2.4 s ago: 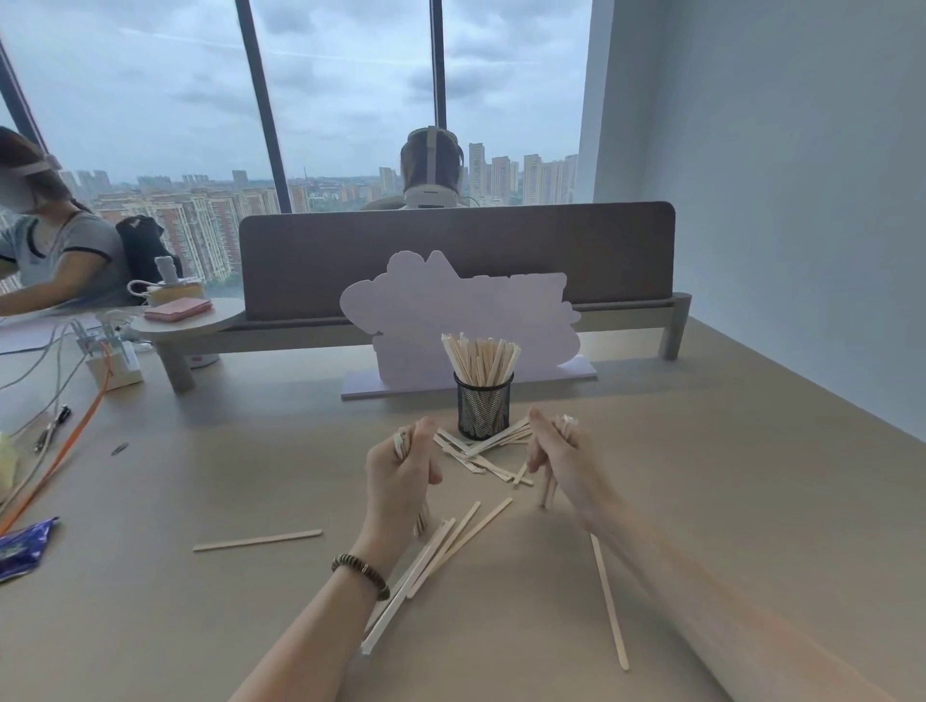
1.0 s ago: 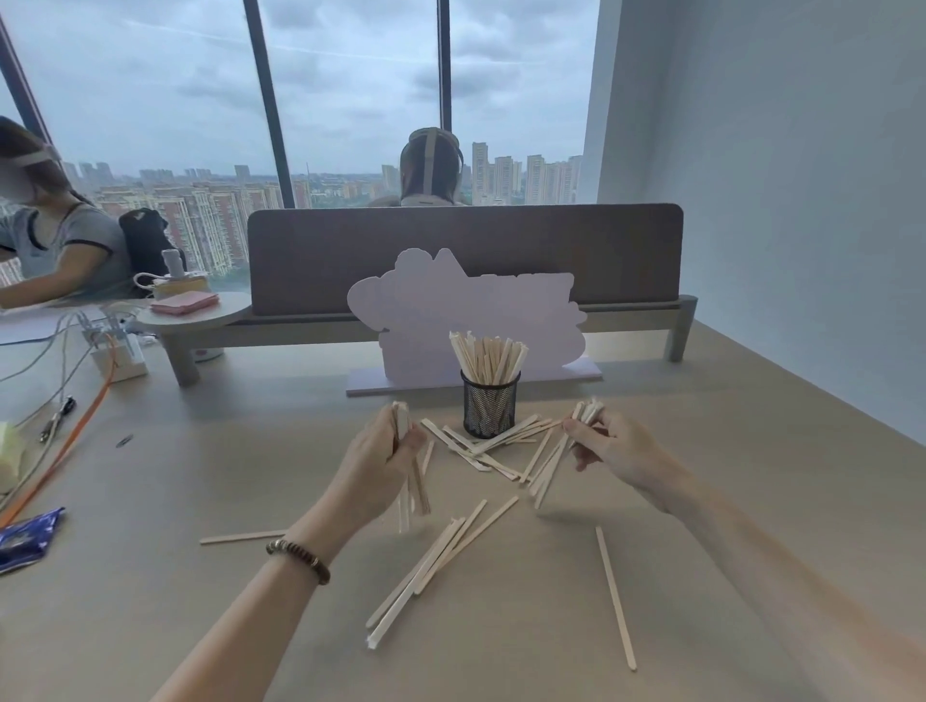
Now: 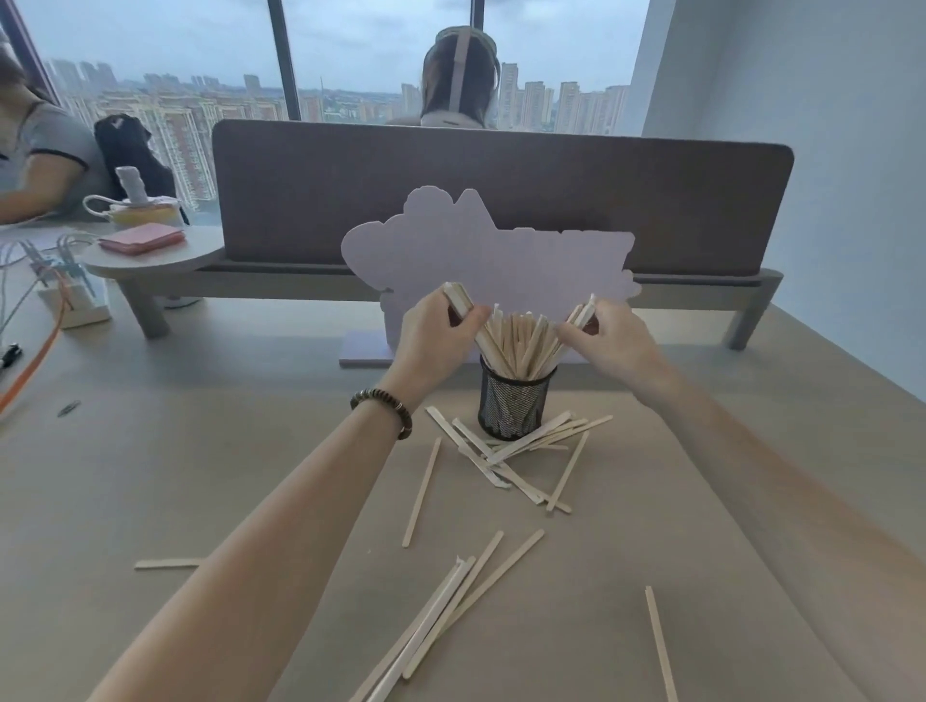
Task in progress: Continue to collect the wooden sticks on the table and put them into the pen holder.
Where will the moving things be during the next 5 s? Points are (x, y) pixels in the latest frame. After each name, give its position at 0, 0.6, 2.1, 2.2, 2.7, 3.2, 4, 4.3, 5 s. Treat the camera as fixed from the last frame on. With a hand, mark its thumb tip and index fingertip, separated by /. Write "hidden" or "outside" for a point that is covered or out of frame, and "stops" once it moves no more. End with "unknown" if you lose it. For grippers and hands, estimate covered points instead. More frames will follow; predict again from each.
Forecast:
bundle of wooden sticks: (479, 329) (496, 353) hidden hidden hidden hidden hidden hidden hidden
bundle of wooden sticks: (564, 337) (539, 354) hidden hidden hidden hidden hidden hidden hidden
bunch of wrapped and bare wooden sticks: (434, 615) (434, 615) (434, 615) (434, 615) (434, 615) (404, 612) (386, 575) (386, 573) (378, 569)
small bunch of wooden sticks: (538, 437) (538, 437) (538, 437) (538, 437) (535, 458) (550, 506) (561, 511) (571, 519) (557, 510)
left hand: (484, 302)/(462, 328) (498, 347)/(491, 361) (381, 555)/(377, 519) (309, 561)/(328, 517) (350, 498)/(369, 495) (493, 584)/(464, 505) (405, 531)/(411, 522) (407, 544)/(418, 520) (401, 532)/(412, 526)
right hand: (553, 320)/(573, 334) (560, 330)/(544, 315) (601, 501)/(584, 469) (601, 503)/(568, 439) (556, 470)/(545, 454) (560, 574)/(538, 488) (604, 519)/(589, 510) (594, 524)/(580, 516) (584, 525)/(564, 511)

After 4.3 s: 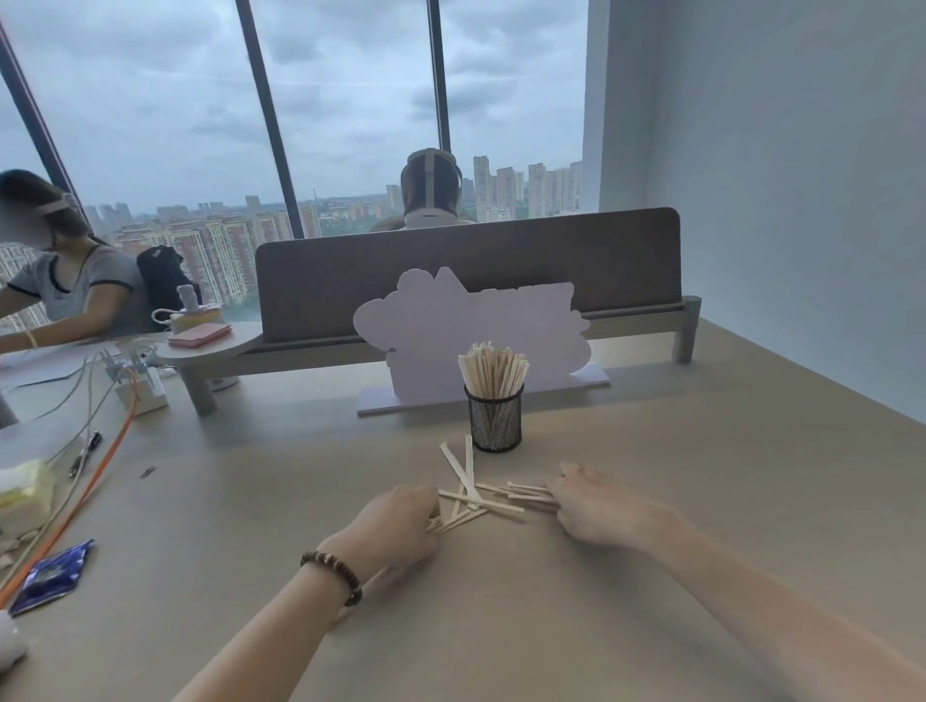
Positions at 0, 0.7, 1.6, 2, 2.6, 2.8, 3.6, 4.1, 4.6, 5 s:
bunch of wrapped and bare wooden sticks: (409, 540) (403, 538) (411, 546) (419, 522) (406, 459) (407, 442) (438, 467) (441, 477) (432, 475) (419, 488)
small bunch of wooden sticks: (550, 498) (539, 493) (538, 497) (539, 492) (563, 454) (566, 436) (556, 477) (555, 475) (549, 468) (564, 472)
left hand: (424, 527)/(431, 512) (419, 518)/(427, 516) (421, 528)/(431, 523) (430, 517)/(433, 519) (444, 409)/(406, 456) (417, 389)/(413, 445) (464, 433)/(458, 491) (464, 431)/(454, 480) (430, 442)/(451, 450) (415, 457)/(426, 470)
right hand: (566, 497)/(558, 496) (560, 499)/(545, 494) (553, 506)/(542, 502) (551, 502)/(543, 492) (518, 411)/(551, 451) (535, 390)/(557, 444) (521, 426)/(548, 473) (525, 421)/(546, 470) (542, 425)/(531, 439) (564, 431)/(566, 450)

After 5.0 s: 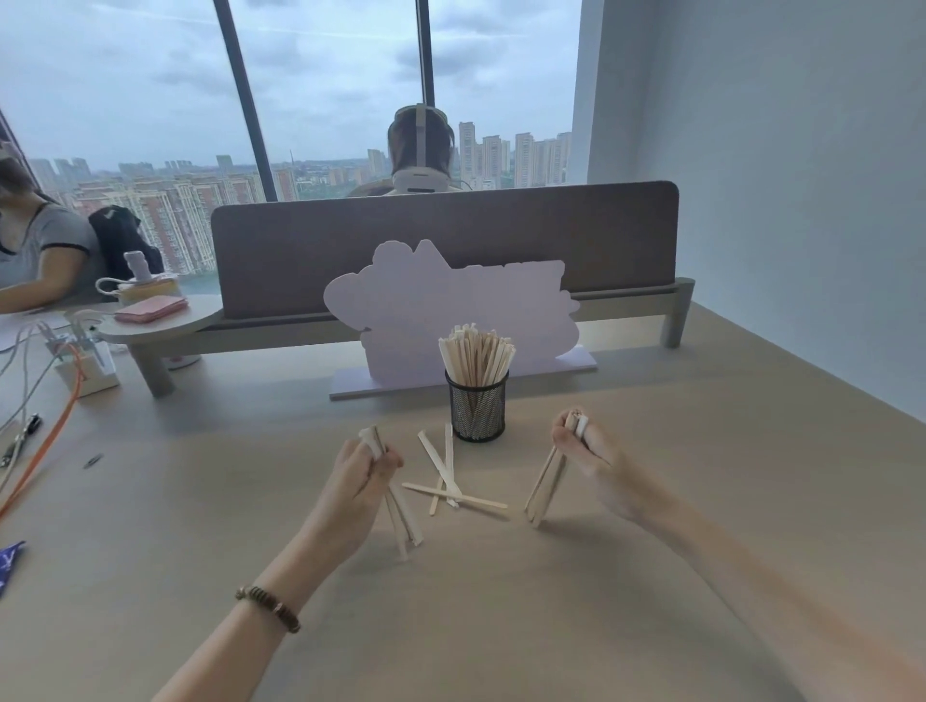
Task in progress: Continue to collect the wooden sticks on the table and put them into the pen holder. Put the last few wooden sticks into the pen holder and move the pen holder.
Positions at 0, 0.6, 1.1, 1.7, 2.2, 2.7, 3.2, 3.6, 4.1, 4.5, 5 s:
bunch of wrapped and bare wooden sticks: (392, 492) (416, 371) (439, 335) (451, 363) hidden hidden hidden hidden hidden hidden hidden
small bunch of wooden sticks: (553, 470) (529, 373) (514, 323) (498, 361) hidden hidden hidden hidden hidden hidden hidden
few wrapped and bare wooden sticks: (441, 469) (441, 469) (441, 469) (441, 469) (441, 469) (443, 475) (420, 479) (419, 459) (418, 356) (436, 332) (450, 361)
single wooden stick: (454, 496) (454, 496) (454, 496) (454, 496) (454, 496) (463, 497) (487, 462) (505, 417) (514, 355) (498, 333) hidden
left hand: (390, 452)/(402, 467) (408, 350)/(401, 354) (427, 307)/(424, 318) (450, 342)/(439, 356) (442, 360)/(439, 368) (409, 475)/(452, 466) (408, 476)/(410, 475) (413, 464)/(409, 462) (431, 360)/(423, 359) (445, 329)/(439, 333) (449, 348)/(434, 334)
right hand: (554, 426)/(555, 446) (532, 344)/(543, 356) (523, 290)/(533, 299) (489, 338)/(496, 329) (496, 327)/(513, 311) (476, 512)/(479, 500) (506, 475)/(501, 468) (506, 424)/(510, 426) (505, 357)/(508, 349) (503, 323)/(504, 329) (507, 342)/(522, 315)

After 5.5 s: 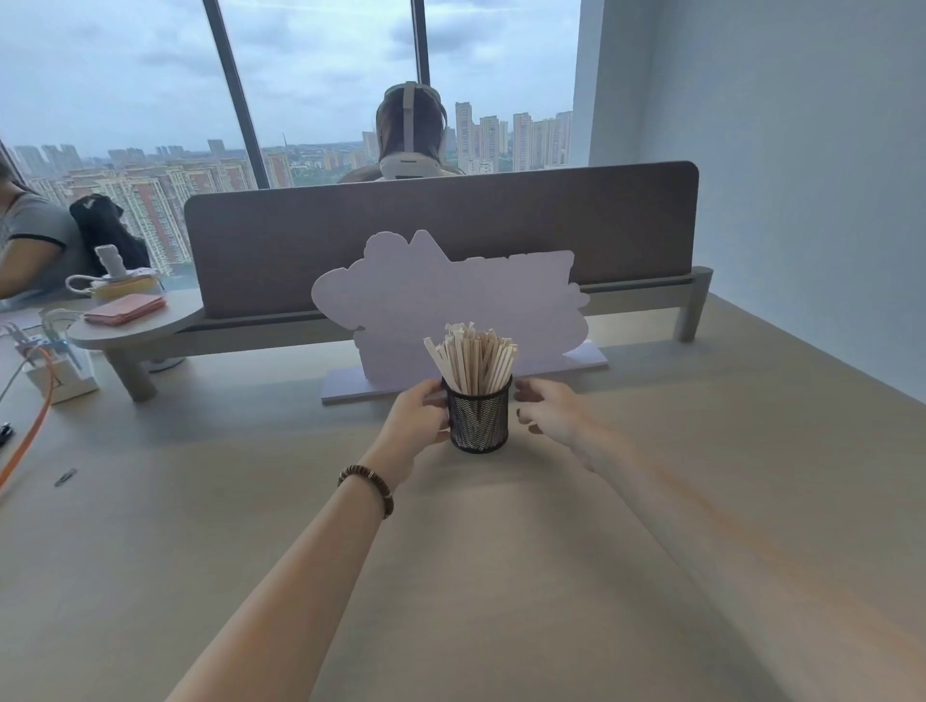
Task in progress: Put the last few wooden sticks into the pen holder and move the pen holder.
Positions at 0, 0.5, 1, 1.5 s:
black mesh pen holder: (479, 417) (563, 407) (686, 390) (718, 380)
left hand: (442, 419)/(455, 390) (524, 400)/(545, 377) (657, 386)/(670, 361) (691, 399)/(704, 361)
right hand: (521, 418)/(507, 388) (599, 407)/(583, 397) (728, 386)/(705, 363) (752, 387)/(734, 370)

